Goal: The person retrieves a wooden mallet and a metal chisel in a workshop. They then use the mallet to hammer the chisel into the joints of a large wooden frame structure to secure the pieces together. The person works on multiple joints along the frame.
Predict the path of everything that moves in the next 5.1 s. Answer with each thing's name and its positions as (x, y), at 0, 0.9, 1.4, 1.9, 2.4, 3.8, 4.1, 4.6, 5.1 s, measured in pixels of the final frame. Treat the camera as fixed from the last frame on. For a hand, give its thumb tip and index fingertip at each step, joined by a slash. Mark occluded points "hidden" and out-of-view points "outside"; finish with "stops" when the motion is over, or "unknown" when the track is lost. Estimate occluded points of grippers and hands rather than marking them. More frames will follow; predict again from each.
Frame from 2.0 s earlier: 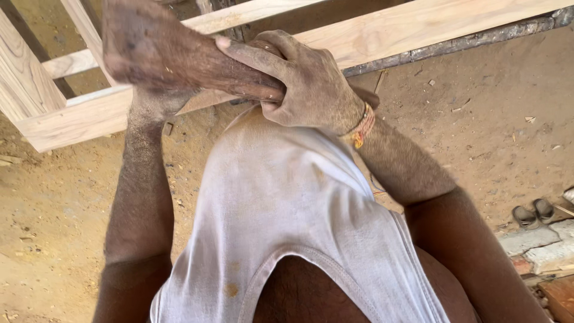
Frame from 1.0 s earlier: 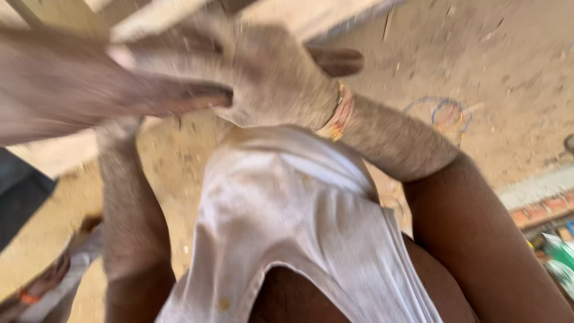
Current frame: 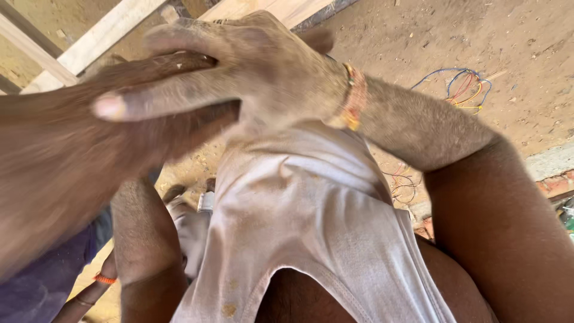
dark wooden mallet: (135, 121) (127, 93) (156, 77) (151, 63) (311, 7) (312, 1) stops
wood-handled metal chisel: hidden hidden hidden (49, 155) (93, 184) (158, 83) (165, 91) (184, 67) outside
small reddish wood block: hidden hidden hidden hidden hidden (179, 92) (181, 87) (186, 87) (166, 96)
left hand: (139, 68)/(103, 43) (85, 75)/(27, 49) (137, 74)/(95, 51) (113, 115)/(75, 105) (160, 172)/(115, 136) (189, 96)/(168, 88) (192, 94)/(175, 86) (195, 91)/(176, 86) (179, 100)/(150, 88)
right hand: (196, 94)/(139, 99) (219, 101)/(153, 71) (255, 102)/(203, 60) (247, 89)/(195, 59) (323, 25)/outside (169, 95)/(160, 87) (174, 95)/(166, 96) (187, 84)/(180, 77) outside

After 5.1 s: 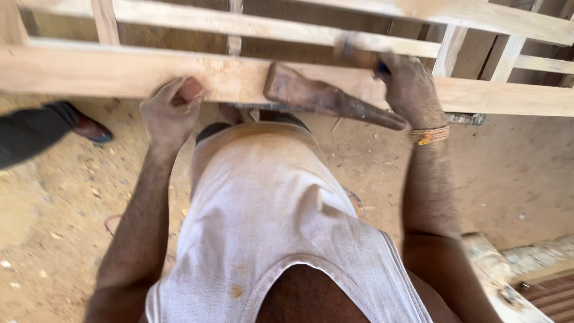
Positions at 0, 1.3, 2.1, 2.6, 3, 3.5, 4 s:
dark wooden mallet: (327, 97) (327, 97) (313, 72) (289, 11) (272, 11) (266, 19) (266, 15)
wood-handled metal chisel: (370, 59) (395, 86) (401, 90) stops
small reddish wood block: (191, 89) outside outside outside outside (188, 4) outside
left hand: (199, 98)/(181, 75) outside outside outside outside stops
right hand: (379, 70)/(380, 65) (396, 95)/(398, 74) (322, 107)/(328, 59) (302, 49)/outside (292, 45)/outside (289, 61)/(281, 2) (288, 60)/(283, 0)

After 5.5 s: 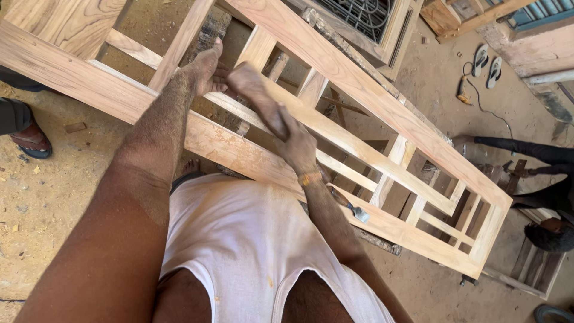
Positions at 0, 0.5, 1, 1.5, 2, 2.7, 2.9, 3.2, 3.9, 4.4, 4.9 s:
dark wooden mallet: (268, 109) (278, 103) (276, 100) (267, 102) (267, 103) (276, 107) (296, 145) (287, 192) stops
left hand: (216, 38)/(233, 65) (220, 45)/(232, 68) (219, 43)/(230, 66) (216, 41)/(230, 65) (216, 41)/(229, 67) (219, 42)/(232, 67) (224, 47)/(226, 65) (244, 58)/(235, 60) (252, 49)/(238, 46) (247, 55)/(228, 59) (263, 78)/(264, 45)
right hand: (276, 138)/(284, 100) (281, 138)/(293, 100) (276, 136)/(294, 99) (274, 137)/(283, 101) (272, 137)/(283, 102) (278, 139)/(288, 103) (289, 173)/(313, 140) (290, 208)/(299, 184) (293, 209)/(305, 187) (306, 212)/(312, 191) (302, 213)/(319, 190)

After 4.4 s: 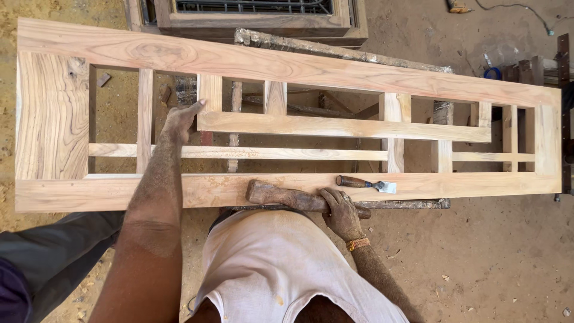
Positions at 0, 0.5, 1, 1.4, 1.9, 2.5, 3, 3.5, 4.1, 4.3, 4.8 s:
dark wooden mallet: (300, 199) (301, 197) (303, 199) (298, 200) (299, 206) (323, 262) (334, 250) (331, 259) (274, 239) (271, 243) (282, 260)
wood-handled metal chisel: (366, 184) (366, 184) (363, 186) (325, 195) (315, 200) (342, 268) (349, 260) hidden hidden hidden hidden
large wooden lattice frame: (307, 126) (307, 126) (307, 126) (307, 126) (302, 126) (325, 125) (317, 124) (313, 142) (319, 153) (325, 153) (339, 151)
left hand: (202, 102)/(193, 112) (226, 114)/(213, 85) (233, 108)/(216, 83) (161, 196)/(146, 178) (174, 215)/(152, 185) (119, 195)/(120, 182) (116, 223)/(122, 196) (136, 254)/(143, 226) (156, 281)/(172, 251) (151, 258)/(158, 223) (103, 105)/(95, 89)
right hand: (325, 212)/(322, 190) (320, 215)/(327, 185) (364, 190)/(366, 181) (324, 215)/(328, 190) (322, 229)/(326, 207) (323, 296)/(340, 276) (324, 280)/(344, 271) (313, 289)/(326, 273) (245, 280)/(257, 255) (239, 268)/(252, 250) (229, 280)/(253, 268)

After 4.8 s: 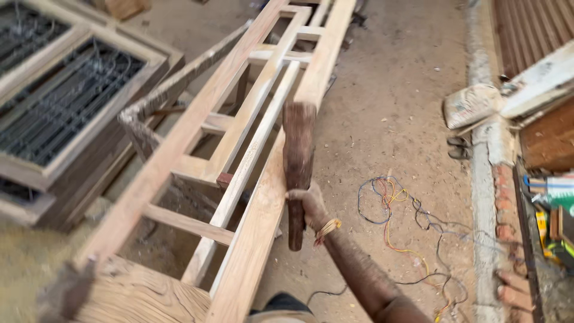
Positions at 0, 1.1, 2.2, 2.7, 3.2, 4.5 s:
dark wooden mallet: (298, 167) (239, 285) (264, 296) (300, 320) (287, 304) (282, 314)
large wooden lattice frame: (251, 112) (198, 118) (242, 133) (266, 149) (266, 151) (274, 168)
left hand: (89, 248)/(65, 255) (90, 216)/(164, 227) (233, 241)/(247, 219) (257, 236)/(266, 220) (251, 228)/(273, 222) (265, 273)/(263, 231)
right hand: (288, 194)/(290, 180) outside/(214, 305) outside/(263, 314) outside outside outside

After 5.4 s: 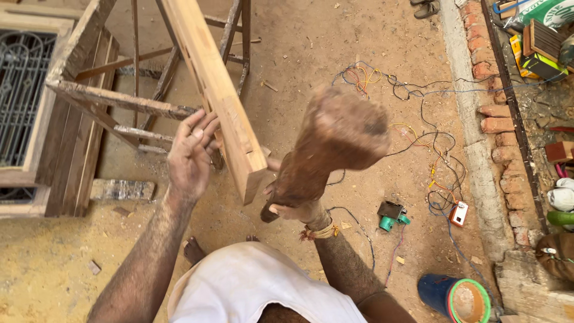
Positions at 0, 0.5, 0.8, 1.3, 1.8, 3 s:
dark wooden mallet: (309, 161) (303, 158) (298, 162) stops
large wooden lattice frame: (202, 63) (193, 38) (189, 43) (184, 54) (191, 57) (195, 65)
left hand: (197, 132)/(199, 109) (203, 139)/(188, 109) (208, 135)/(177, 105) (200, 124)/(173, 99) (202, 125)/(179, 100) (206, 125)/(185, 100)
right hand: (272, 206)/(273, 158) (271, 212)/(266, 168) (265, 218)/(253, 181) (259, 215)/(251, 176) (259, 215)/(250, 175) (260, 213)/(254, 172)

